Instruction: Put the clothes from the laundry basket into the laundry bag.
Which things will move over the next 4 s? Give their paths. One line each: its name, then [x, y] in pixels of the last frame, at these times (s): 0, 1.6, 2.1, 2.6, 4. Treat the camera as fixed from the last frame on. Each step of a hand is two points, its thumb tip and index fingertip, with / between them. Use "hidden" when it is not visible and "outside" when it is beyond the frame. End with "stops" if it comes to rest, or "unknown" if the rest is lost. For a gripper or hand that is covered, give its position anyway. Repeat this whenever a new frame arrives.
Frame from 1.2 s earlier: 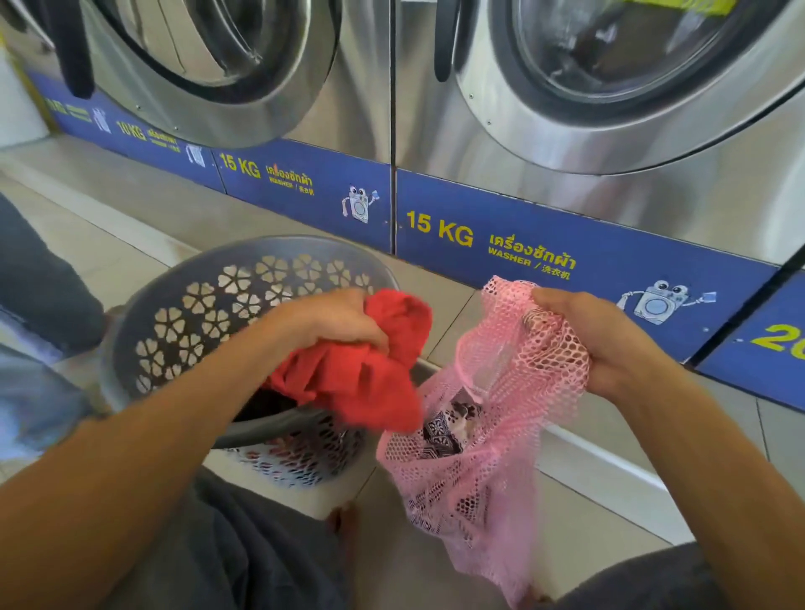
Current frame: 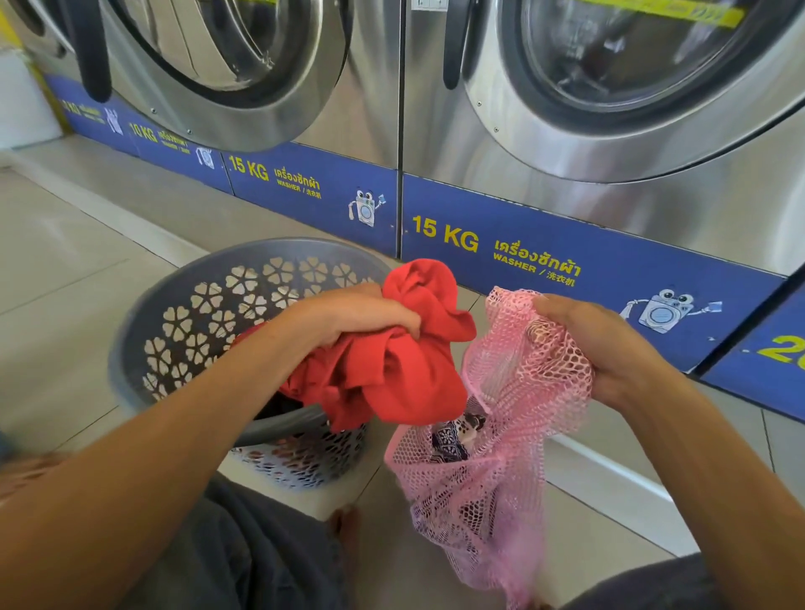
pink mesh laundry bag: [497, 440] [521, 523] [555, 470] [522, 440] [468, 447]
red garment with white trim: [390, 352] hidden hidden [473, 427] [457, 450]
right hand: [529, 304]/[513, 309] [514, 330]/[502, 329] [500, 350]/[477, 348] [555, 322]/[540, 321] [475, 336]/[467, 318]

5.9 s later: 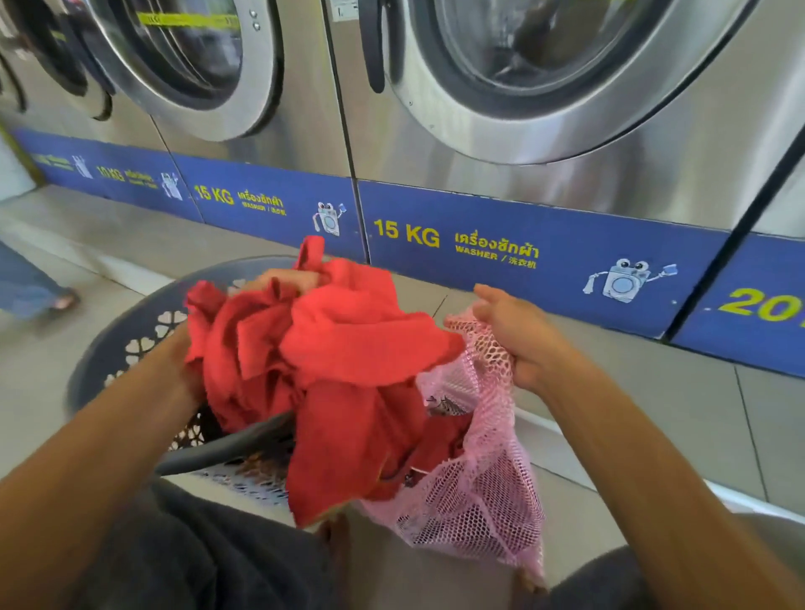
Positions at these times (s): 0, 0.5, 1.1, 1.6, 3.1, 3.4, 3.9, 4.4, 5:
pink mesh laundry bag: [472, 465] [476, 484] [483, 439] [451, 438] [422, 435] [423, 442] [438, 459] [445, 457] [440, 461]
red garment with yellow trim: hidden [416, 375] [448, 406] [420, 424] stops
black garment: [230, 413] [230, 413] [230, 413] [230, 413] [272, 427] [255, 395] [231, 251] [308, 406] [262, 264]
right hand: [474, 316]/[468, 286] [455, 324]/[434, 305] [488, 306]/[470, 301] [499, 296]/[499, 293] [398, 339]/[390, 325] [408, 332]/[395, 320] [451, 326]/[432, 315] stops

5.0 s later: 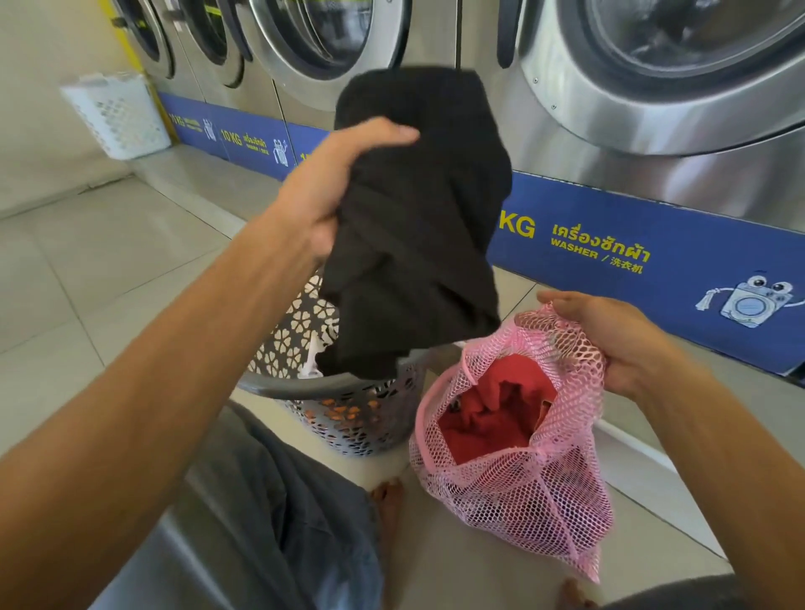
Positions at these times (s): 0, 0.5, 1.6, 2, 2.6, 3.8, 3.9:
pink mesh laundry bag: [522, 447] [525, 445] [574, 470] [577, 437] [579, 443] [535, 448] [533, 450]
black garment: [415, 220] [400, 354] [501, 400] [503, 436] [505, 478] [502, 450] [502, 450]
left hand: [415, 149]/[433, 156] [425, 335]/[407, 328] [532, 376]/[540, 367] unknown
right hand: [555, 312]/[534, 300] [556, 312]/[536, 302] [574, 312]/[550, 299] [595, 314]/[568, 301] [613, 294]/[603, 288] [577, 308]/[555, 281] [550, 308]/[536, 274]

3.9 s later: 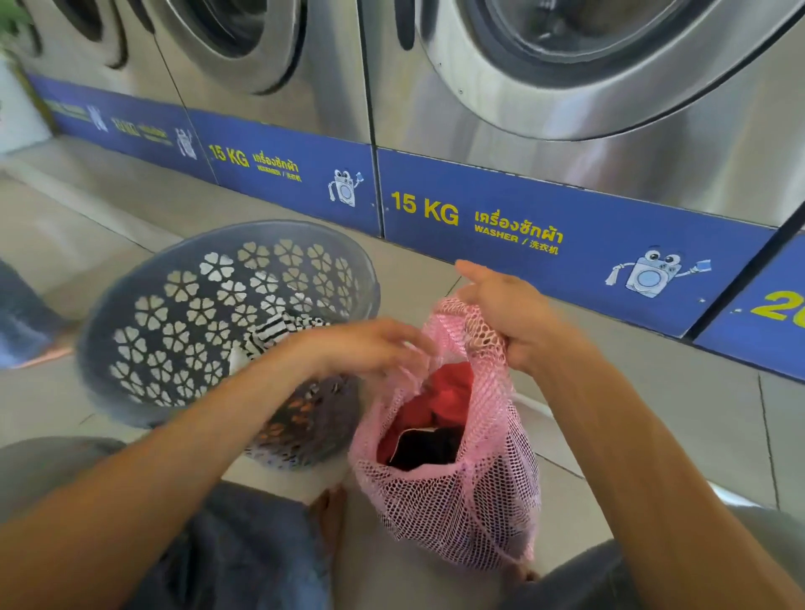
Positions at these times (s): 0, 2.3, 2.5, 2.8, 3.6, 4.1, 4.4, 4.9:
pink mesh laundry bag: [459, 447] [456, 445] [456, 444] [460, 437] [463, 452] [474, 455] [513, 461] [485, 432]
black and white striped garment: [274, 335] [353, 312] [365, 314] [341, 301] [352, 346] [360, 350] [412, 427] [457, 361]
left hand: [424, 365]/[438, 359] [356, 295]/[366, 302] [366, 295]/[373, 311] [330, 269]/[343, 278] [363, 303]/[363, 321] [367, 313]/[369, 314] [436, 380]/[446, 381] [427, 325]/[420, 324]
right hand: [466, 299]/[452, 264] [488, 293]/[483, 244] [490, 293]/[486, 245] [487, 292]/[484, 249] [485, 292]/[481, 252] [483, 295]/[481, 253] [480, 292]/[480, 251] [501, 289]/[503, 245]

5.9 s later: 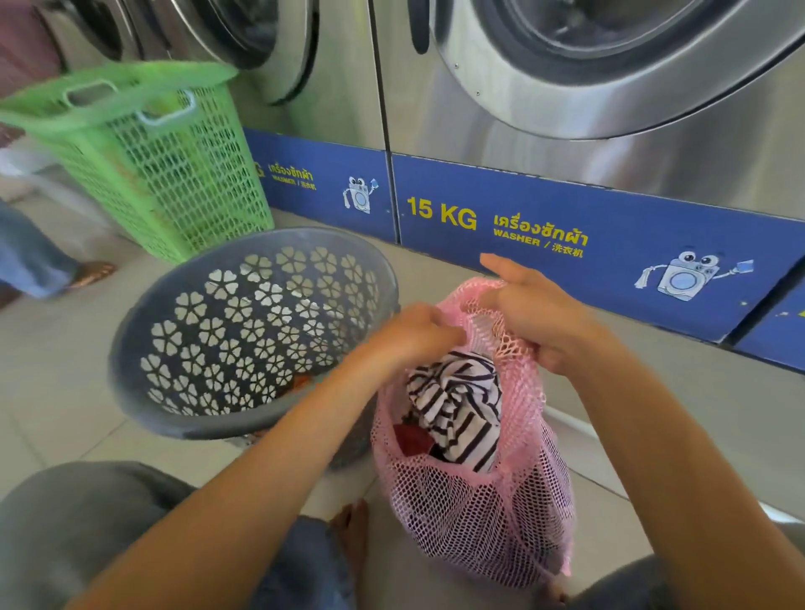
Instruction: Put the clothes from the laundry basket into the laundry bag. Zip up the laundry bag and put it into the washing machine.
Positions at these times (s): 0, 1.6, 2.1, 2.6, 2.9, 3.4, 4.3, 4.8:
pink mesh laundry bag: [484, 459] [435, 427] [460, 469] [492, 504] [498, 532] [529, 469] [507, 469] [482, 475]
orange garment: [299, 382] hidden [296, 311] [458, 324] [523, 399] [516, 391] hidden hidden
right hand: [488, 301]/[482, 252] [395, 336]/[367, 286] [404, 336]/[386, 288] [521, 293]/[507, 280] [549, 302]/[547, 262] [570, 301]/[547, 258] [487, 328]/[500, 290] [537, 403]/[541, 437]

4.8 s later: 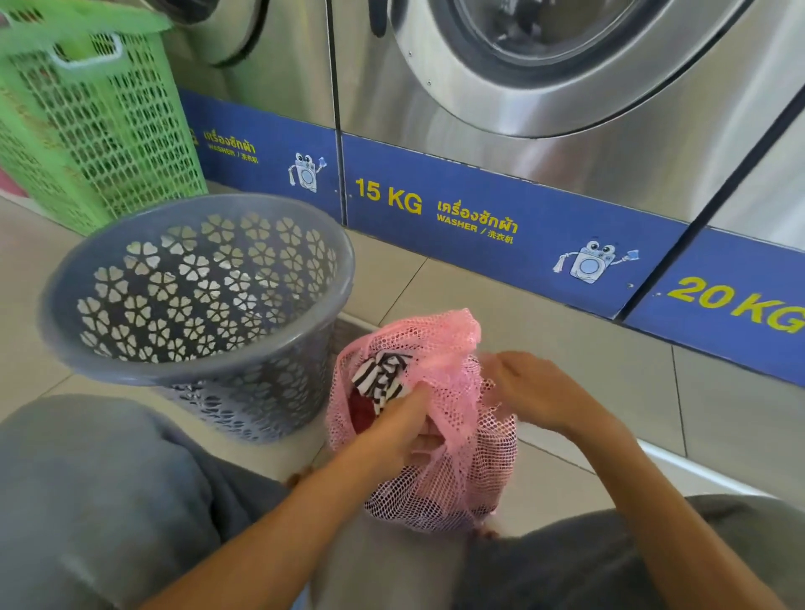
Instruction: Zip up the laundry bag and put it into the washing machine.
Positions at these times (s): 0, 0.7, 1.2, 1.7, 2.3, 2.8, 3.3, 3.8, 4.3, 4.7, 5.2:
left hand: [432, 386]/[449, 423] [484, 463]/[478, 439] [477, 446]/[468, 446] [474, 449]/[460, 452] [456, 441]/[454, 433] [479, 445]/[459, 439] [481, 438]/[470, 444] [459, 413]/[449, 427] [444, 398]/[431, 419] [455, 423]/[447, 432] [402, 374]/[399, 382]
right hand: [475, 354]/[477, 385] [481, 433]/[493, 434] [474, 440]/[485, 435] [471, 399]/[471, 403] [468, 431]/[472, 403] [468, 424]/[474, 407] [470, 431]/[468, 407] [475, 430]/[474, 417] [461, 421]/[487, 435] [446, 435]/[457, 448] [496, 506]/[497, 500]

